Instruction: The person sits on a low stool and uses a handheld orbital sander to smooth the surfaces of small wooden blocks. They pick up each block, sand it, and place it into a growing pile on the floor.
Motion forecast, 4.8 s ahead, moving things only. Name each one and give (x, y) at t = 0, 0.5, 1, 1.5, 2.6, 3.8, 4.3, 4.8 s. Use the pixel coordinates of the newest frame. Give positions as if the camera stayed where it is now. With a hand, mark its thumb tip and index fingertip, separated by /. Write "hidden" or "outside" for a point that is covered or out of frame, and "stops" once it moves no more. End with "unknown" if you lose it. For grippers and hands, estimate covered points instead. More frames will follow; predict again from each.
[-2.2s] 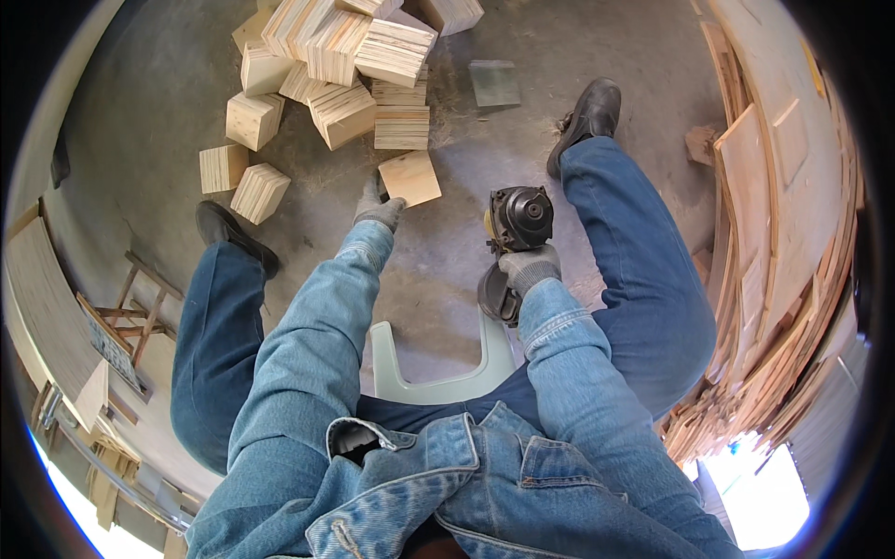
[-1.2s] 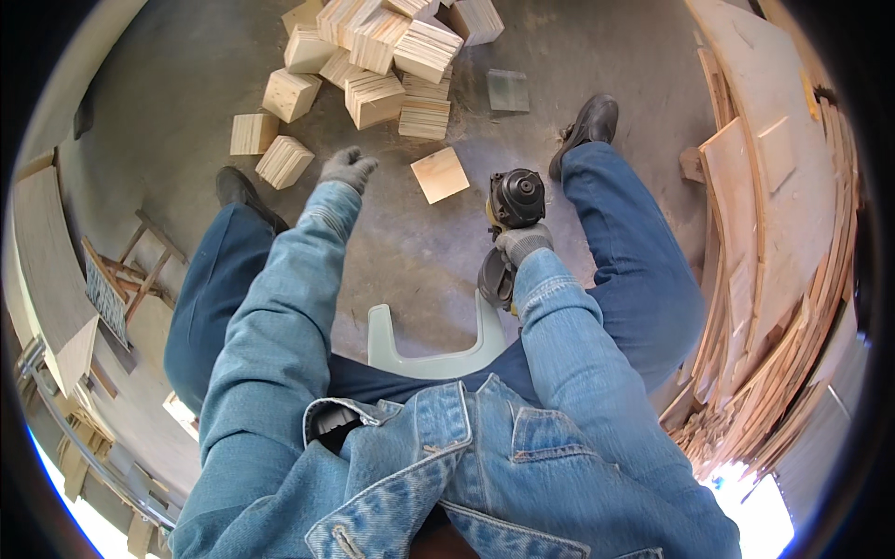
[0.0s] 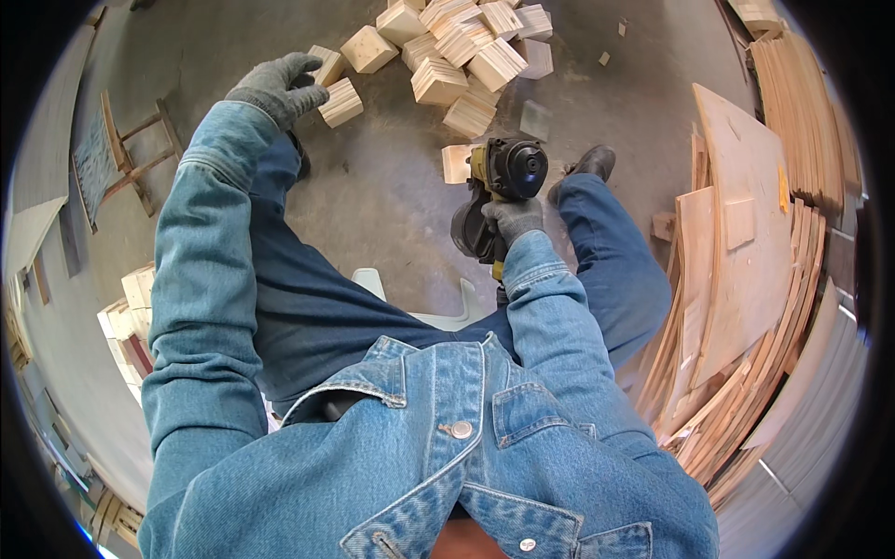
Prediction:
black and yellow nail gun: (503, 182) (495, 174) (529, 192) (508, 215) stops
layered plywood block: (457, 164) (457, 164) (457, 164) (457, 164) (457, 160) (454, 159) (436, 184) (445, 182)
left hand: (322, 94)/(312, 65) (318, 96)/(315, 63) (328, 92)/(321, 58) (347, 120)/(351, 87) (436, 167)/(449, 134) (437, 182)/(443, 147) (414, 193)/(416, 174) (421, 199)/(424, 185)
right hand: (486, 209)/(490, 210) (479, 202)/(484, 200) (506, 215)/(513, 215) (493, 240)/(496, 239) stops

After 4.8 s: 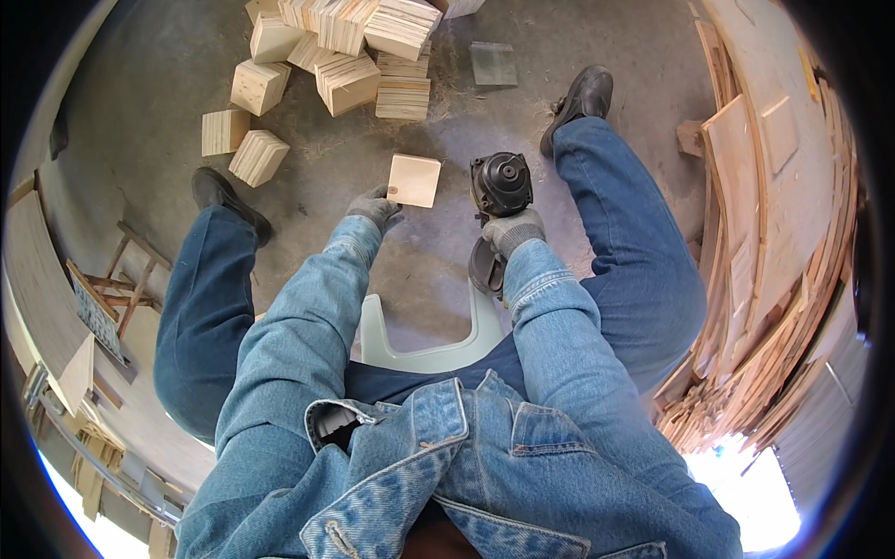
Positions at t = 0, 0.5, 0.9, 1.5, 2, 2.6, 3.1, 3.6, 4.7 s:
black and yellow nail gun: (501, 194) (498, 188) (507, 192) (470, 202) (458, 198) (481, 206) (505, 195) (505, 191) (510, 205)
left hand: (396, 207)/(396, 186) (348, 158)/(341, 145) (147, 168)/(148, 127) (188, 234)/(175, 198) (186, 241)/(172, 204) (191, 234)/(176, 198) (220, 218)/(206, 184) (284, 222)/(276, 183) (424, 199)/(392, 145)
right hand: (490, 232)/(494, 230) (486, 225)/(493, 221) (493, 227)/(496, 225) (460, 241)/(466, 230) (449, 237)/(455, 226) (464, 248)/(484, 222) (491, 230)/(498, 227) (494, 226)/(497, 225) (498, 240)/(500, 239)

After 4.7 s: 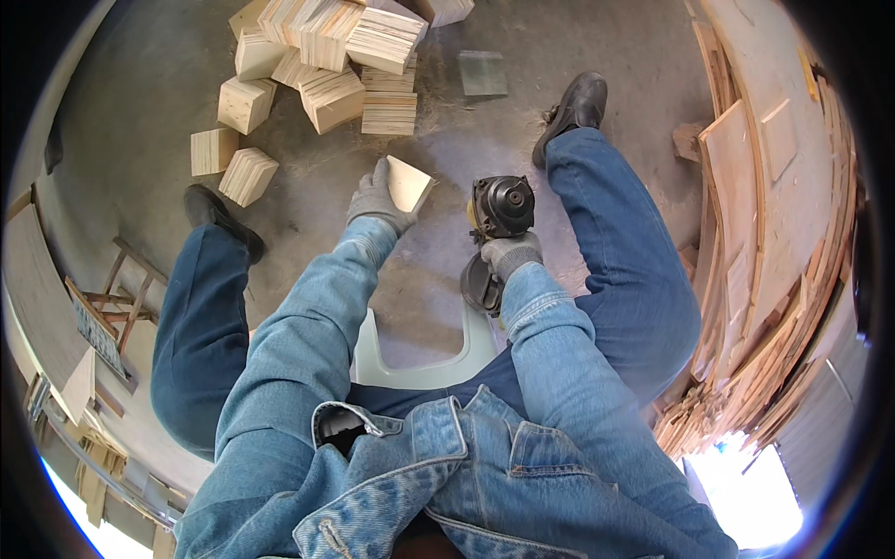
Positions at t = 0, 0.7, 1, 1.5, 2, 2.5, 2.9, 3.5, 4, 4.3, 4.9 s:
black and yellow nail gun: (501, 215) (493, 189) (486, 191) (495, 196) (486, 200) (482, 203) (485, 205) (484, 198) (474, 194) (479, 199) (497, 216)
layered plywood block: (407, 186) (163, 181) (72, 377) (220, 371) (227, 395) (244, 394) (247, 390) hidden hidden hidden hidden
left hand: (412, 213)/(378, 159) (143, 268)/(167, 181) (87, 428)/(79, 376) (222, 388)/(216, 381) (245, 398)/(213, 406) (262, 399)/(236, 406) (256, 391)/(225, 399) (218, 367)/(202, 372) (134, 256)/(105, 236) (205, 217)/(175, 165) (257, 187)/(232, 149)
right hand: (489, 251)/(492, 249) (488, 222)/(488, 221) (479, 229)/(481, 225) (487, 229)/(490, 229) (479, 235)/(485, 231) (476, 240)/(481, 232) (475, 240)/(482, 236) (479, 238)/(482, 235) (475, 230)/(481, 225) (472, 237)/(476, 229) (487, 252)/(489, 247)

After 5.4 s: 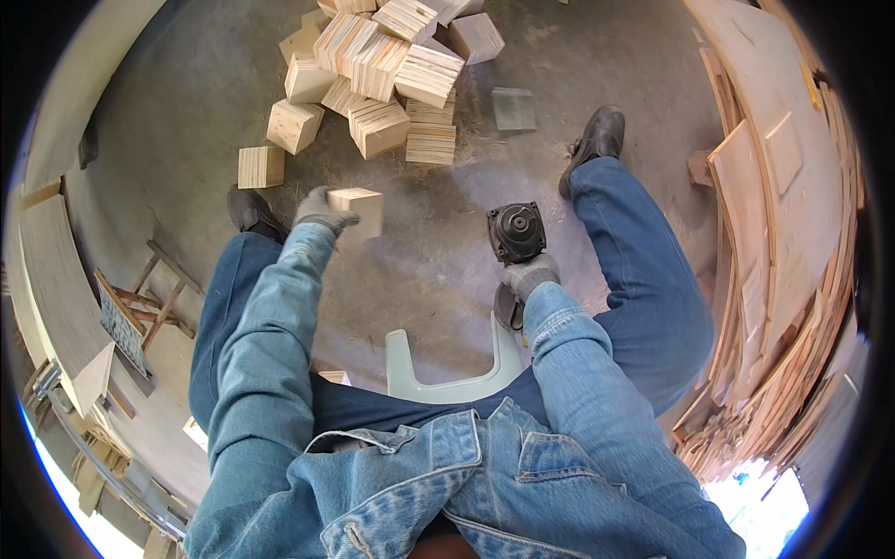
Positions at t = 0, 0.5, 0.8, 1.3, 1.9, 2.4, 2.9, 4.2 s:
black and yellow nail gun: (516, 240) (515, 247) (513, 246) (517, 229) (511, 226) (489, 213) (517, 213) (537, 245)
layered plywood block: (355, 214) (448, 195) stops
left hand: (356, 218)/(328, 191) (431, 200)/(417, 188) (416, 210)/(393, 201) (326, 169)/(316, 153) (250, 247)/(232, 213) (250, 256)/(229, 214) (258, 253)/(240, 212) (434, 238)/(414, 177)
right hand: (513, 273)/(514, 267) (509, 280)/(512, 270) (509, 280)/(514, 271) (507, 263)/(511, 263) (494, 267)/(501, 258) (474, 253)/(477, 236) (502, 254)/(508, 243) (519, 272)/(521, 271)

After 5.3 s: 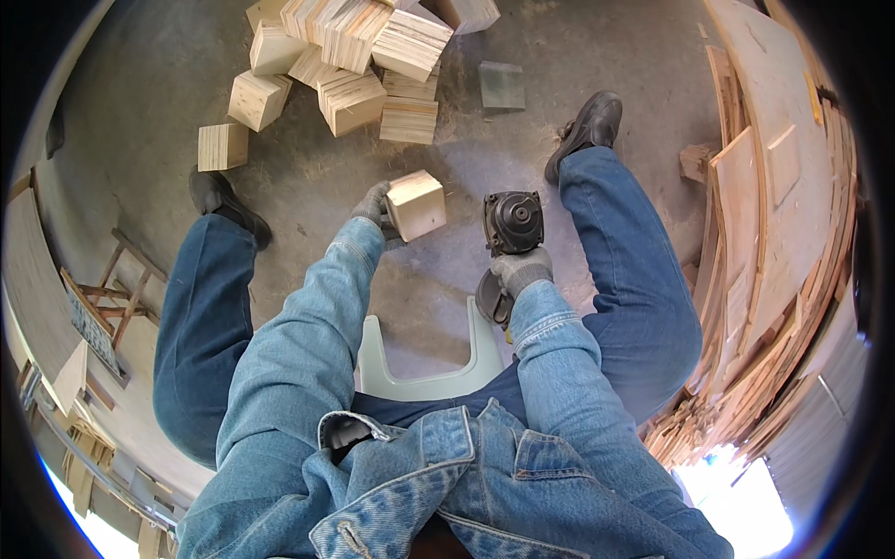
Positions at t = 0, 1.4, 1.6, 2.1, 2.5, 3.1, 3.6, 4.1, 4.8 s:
black and yellow nail gun: (513, 231) (495, 218) (474, 220) (447, 209) (480, 217) (511, 214) (511, 219) (528, 232) (530, 228)
layered plywood block: (415, 205) (404, 188) (404, 188) (404, 188) (404, 188) (404, 188) (404, 188) (410, 187) (404, 206)
left hand: (387, 181)/(396, 203) (136, 268)/(137, 247) (192, 276)/(185, 248) (187, 276)/(176, 244) (191, 270)/(179, 235) (222, 259)/(211, 226) (325, 233)/(315, 194) (399, 225)/(380, 169) (399, 242)/(376, 190)
right hand: (495, 266)/(502, 262) (482, 261)/(485, 251) (461, 262)/(464, 247) (442, 246)/(441, 221) (460, 256)/(466, 247) (502, 249)/(504, 248) (500, 252)/(502, 253) (509, 266)/(513, 265) (508, 261)/(512, 259)

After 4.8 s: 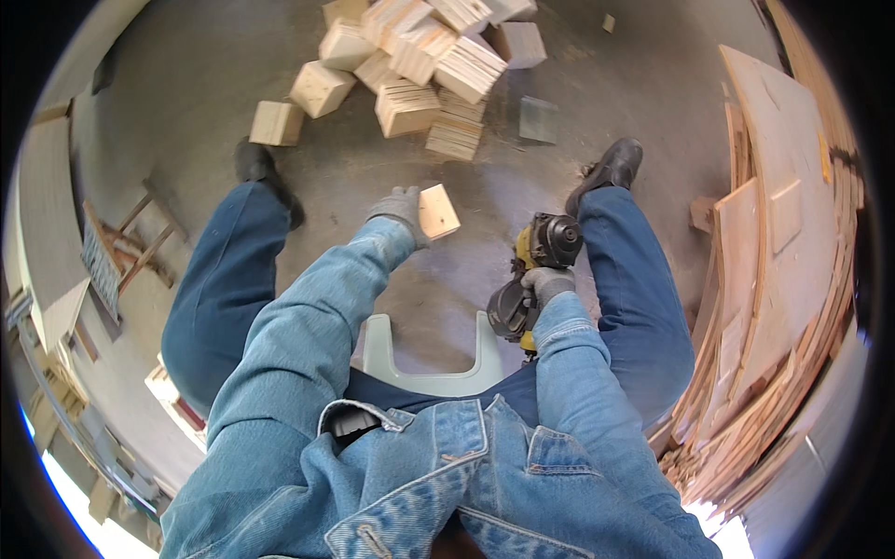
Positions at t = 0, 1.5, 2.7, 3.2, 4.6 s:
black and yellow nail gun: (547, 252) (495, 233) (496, 233) (496, 240) (485, 236)
layered plywood block: (436, 212) (308, 398) (350, 401) (354, 394) hidden
left hand: (427, 243)/(413, 193) (329, 417)/(287, 393) (364, 412)/(338, 404) (365, 411)/(349, 403) (212, 321)/(206, 311)
right hand: (523, 279)/(526, 278) (493, 271)/(497, 262) (486, 270)/(495, 256) stops

